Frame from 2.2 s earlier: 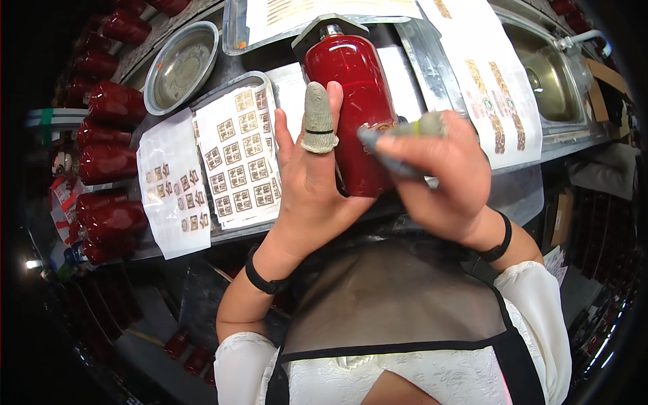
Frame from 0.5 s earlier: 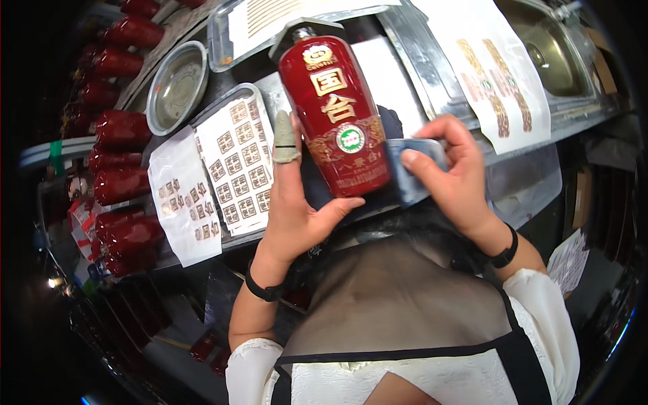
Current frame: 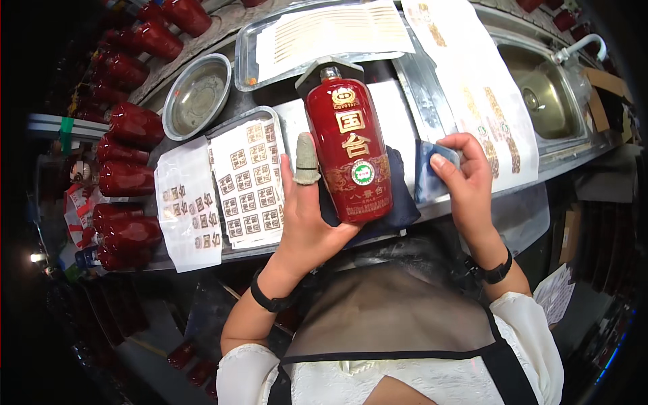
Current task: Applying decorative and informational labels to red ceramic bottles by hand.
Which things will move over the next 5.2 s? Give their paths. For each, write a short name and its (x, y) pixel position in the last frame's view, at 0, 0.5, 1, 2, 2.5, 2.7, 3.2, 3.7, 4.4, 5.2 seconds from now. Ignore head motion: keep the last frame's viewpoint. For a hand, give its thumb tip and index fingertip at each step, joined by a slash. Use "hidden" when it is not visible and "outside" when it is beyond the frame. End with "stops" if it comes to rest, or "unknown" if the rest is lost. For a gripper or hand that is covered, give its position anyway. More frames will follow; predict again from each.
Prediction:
blue squeegee card: (433, 172) (455, 138) (449, 105) (437, 64) (386, 84) (474, 140) (490, 225) (430, 260) (426, 249) (425, 261)
thin gold decal strip: hidden hidden hidden hidden hidden (374, 67) (418, 210) (381, 235) (376, 213) (389, 225)
left hand: (369, 217)/(310, 135) (373, 216)/(369, 129) (384, 344)/(422, 220) (368, 287)/(417, 202) (316, 23)/(335, 19) (309, 93)/(318, 52) (385, 231)/(384, 210) (360, 239)/(352, 199) (339, 214)/(309, 170) (366, 230)/(372, 198)
right hand: (436, 157)/(439, 148) (440, 88)/(436, 95) (450, 48)/(448, 49) (414, 39)/(418, 44) (347, 35)/(358, 32) (443, 58)/(439, 67) (486, 179)/(480, 167) (400, 235)/(407, 233) (406, 211)/(411, 214) (409, 223)/(416, 220)

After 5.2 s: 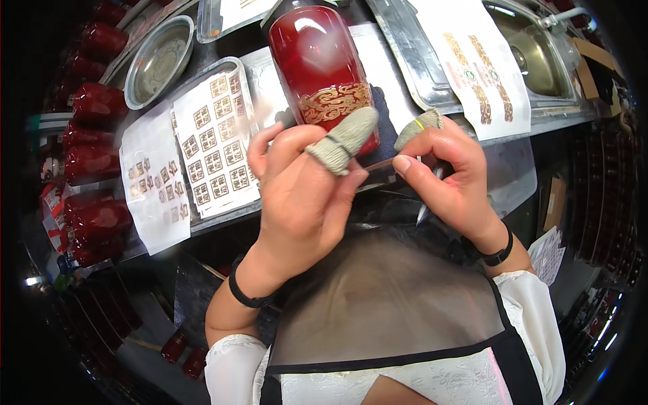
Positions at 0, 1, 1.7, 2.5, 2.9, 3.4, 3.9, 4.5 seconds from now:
blue squeegee card: (424, 209) (425, 192) (424, 192) (405, 191) (412, 191) (426, 190) (423, 188) (433, 197)
thin gold decal strip: (378, 165) (367, 151) (364, 152) (354, 152) (357, 149) (370, 145) (351, 150) (357, 151)
left hand: (350, 174)/(355, 129) (332, 156)/(288, 103) (310, 159)/(276, 114) (322, 195)/(326, 162) (326, 200)/(327, 163) (326, 197)/(336, 160) (345, 182)/(348, 168) (330, 181)/(307, 137)
right hand: (402, 164)/(409, 160) (399, 145)/(408, 151) (393, 144)/(405, 150) (365, 147)/(396, 146) (374, 142)/(395, 145) (396, 139)/(402, 143) (392, 137)/(398, 141) (397, 147)/(405, 149)

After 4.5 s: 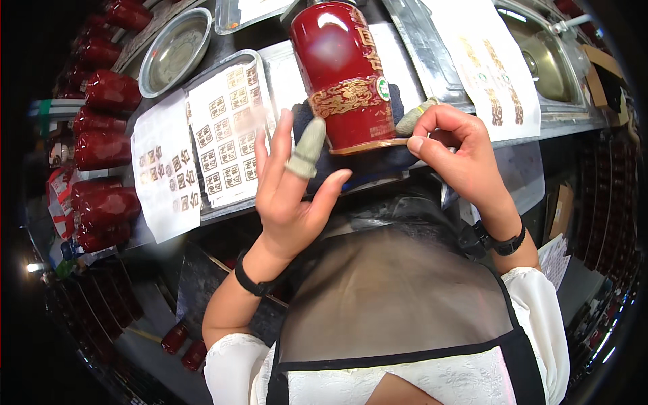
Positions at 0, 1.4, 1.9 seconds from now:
left hand: (344, 173)/(325, 128) (361, 148)/(351, 94) (340, 176)/(343, 151)

